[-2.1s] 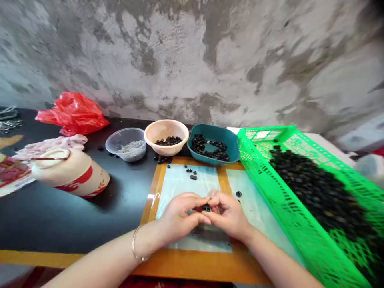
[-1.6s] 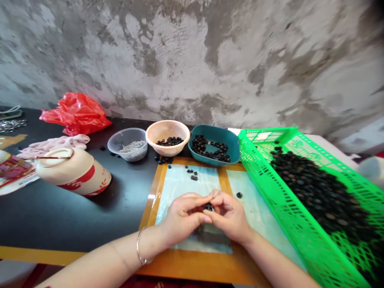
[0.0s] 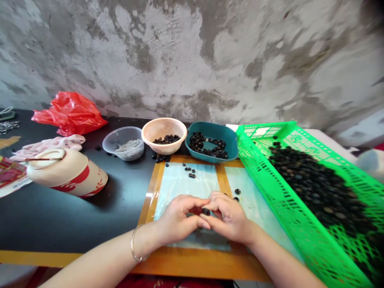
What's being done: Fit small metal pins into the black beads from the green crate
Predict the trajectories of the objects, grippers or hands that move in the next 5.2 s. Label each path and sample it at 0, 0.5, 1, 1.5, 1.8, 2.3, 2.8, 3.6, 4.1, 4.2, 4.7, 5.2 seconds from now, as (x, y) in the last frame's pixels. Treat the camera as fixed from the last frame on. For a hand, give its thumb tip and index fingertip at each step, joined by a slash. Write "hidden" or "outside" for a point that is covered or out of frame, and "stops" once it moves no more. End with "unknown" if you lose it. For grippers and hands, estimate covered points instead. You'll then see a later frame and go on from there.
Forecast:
left hand: (213, 224)/(215, 212) (184, 179)/(189, 166) (187, 184)/(193, 183) (200, 197)/(199, 188) (201, 199)/(201, 191) (195, 196)/(199, 190) (197, 197)/(200, 193) (196, 196)/(200, 189) (198, 191)/(199, 187) (198, 192)/(200, 189) (198, 194)/(202, 193) (199, 193)/(203, 191)
right hand: (203, 215)/(207, 217) (318, 166)/(273, 154) (200, 201)/(200, 205) (205, 190)/(203, 189) (201, 194)/(201, 195) (201, 193)/(200, 197) (202, 192)/(202, 199) (201, 191)/(201, 199) (203, 188)/(202, 187) (202, 190)/(201, 191) (201, 191)/(201, 195) (204, 188)/(202, 191)

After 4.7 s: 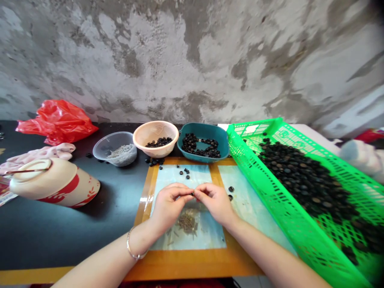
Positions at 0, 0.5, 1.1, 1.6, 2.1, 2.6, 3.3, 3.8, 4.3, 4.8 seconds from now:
black round bead: hidden hidden (233, 191) (201, 193) (198, 196) (198, 197) (195, 198) (195, 201) stops
left hand: (191, 194)/(195, 194) (193, 194)/(196, 191) (189, 190)/(188, 185) (193, 195)/(192, 191) (192, 197)/(193, 194) (194, 199)/(194, 193) (194, 195)/(194, 195) (196, 195)/(194, 202) (194, 195)/(192, 204) (195, 194)/(191, 204)
right hand: (195, 191)/(195, 196) (198, 189)/(195, 191) (234, 194)/(230, 191) (202, 198)/(196, 190) (198, 200)/(196, 194) (197, 201)/(198, 195) (197, 202)/(194, 195) (195, 202)/(198, 202) (190, 206)/(187, 198) (190, 207)/(191, 207)

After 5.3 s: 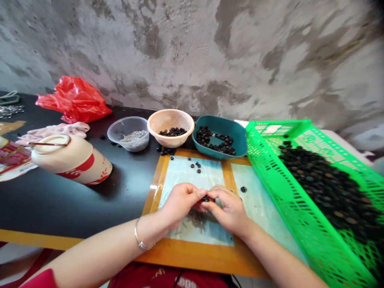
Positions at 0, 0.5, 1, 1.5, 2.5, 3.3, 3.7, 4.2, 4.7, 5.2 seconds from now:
black round bead: (205, 198) (208, 197) (210, 204) (213, 200) (244, 183) hidden hidden hidden hidden hidden
small black bead insert: hidden hidden hidden hidden hidden hidden (199, 173) (207, 188) (206, 189) (205, 185)
left hand: (210, 189)/(203, 201) (205, 185)/(207, 201) (218, 220)/(218, 202) (221, 218)/(216, 192) (190, 172)/(193, 158) (192, 176)/(199, 173) (196, 174)/(201, 172) (212, 188)/(211, 190) (210, 189)/(205, 189) (207, 184)/(204, 184)
right hand: (203, 201)/(206, 204) (206, 201)/(206, 198) (209, 207)/(212, 207) (211, 205)/(211, 199) (239, 184)/(235, 180) (199, 200)/(200, 205) (213, 183)/(207, 178) (209, 184)/(210, 187) (208, 188)/(204, 194) (239, 187)/(238, 186)

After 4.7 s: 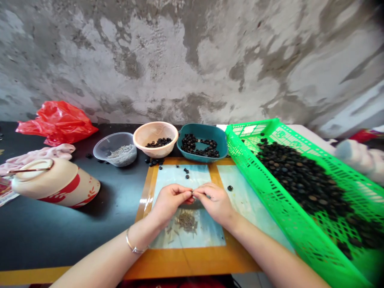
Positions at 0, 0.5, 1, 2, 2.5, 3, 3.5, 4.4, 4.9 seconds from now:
black round bead: (230, 188) (225, 184) (201, 191) (197, 194) (197, 195) (196, 195) (193, 198) (191, 202) (193, 204)
left hand: (195, 192)/(192, 193) (192, 188)/(190, 188) (196, 193)/(192, 190) (197, 196)/(195, 193) (195, 195)/(195, 195) (195, 195)/(196, 195) (196, 192)/(193, 198) (197, 193)/(189, 205) (196, 194)/(188, 209)
right hand: (194, 192)/(191, 198) (225, 187)/(225, 186) (203, 194)/(197, 185) (199, 196)/(197, 193) (197, 197)/(195, 195) (197, 198)/(195, 195) (195, 199)/(193, 195) (192, 206)/(188, 197) (190, 207)/(194, 208)

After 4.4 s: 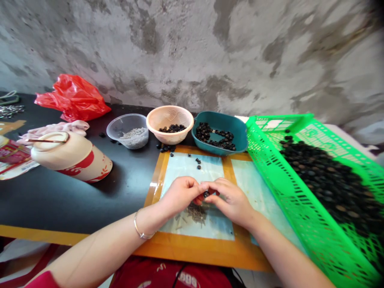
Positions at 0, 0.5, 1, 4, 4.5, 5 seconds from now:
left hand: (213, 185)/(201, 196) (211, 186)/(200, 199) (212, 189)/(211, 184) unknown
right hand: (206, 198)/(201, 188) (203, 199)/(207, 199) (208, 199)/(211, 197) (204, 190)/(205, 192) unknown

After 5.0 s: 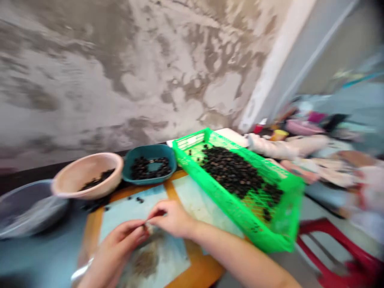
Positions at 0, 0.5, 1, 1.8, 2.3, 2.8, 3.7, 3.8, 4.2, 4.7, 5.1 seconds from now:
black round bead: hidden hidden hidden hidden hidden hidden (148, 221) (148, 221) (143, 227) (141, 229) (141, 231)
right hand: (145, 223)/(145, 221) (149, 227)/(145, 227) (146, 245)/(146, 248) (147, 225)/(142, 221) (144, 225)/(136, 220) (175, 207)/(171, 205) (150, 224)/(144, 214) (150, 226)/(146, 217) (144, 231)/(140, 226) (142, 233)/(139, 228) (140, 236)/(139, 231)

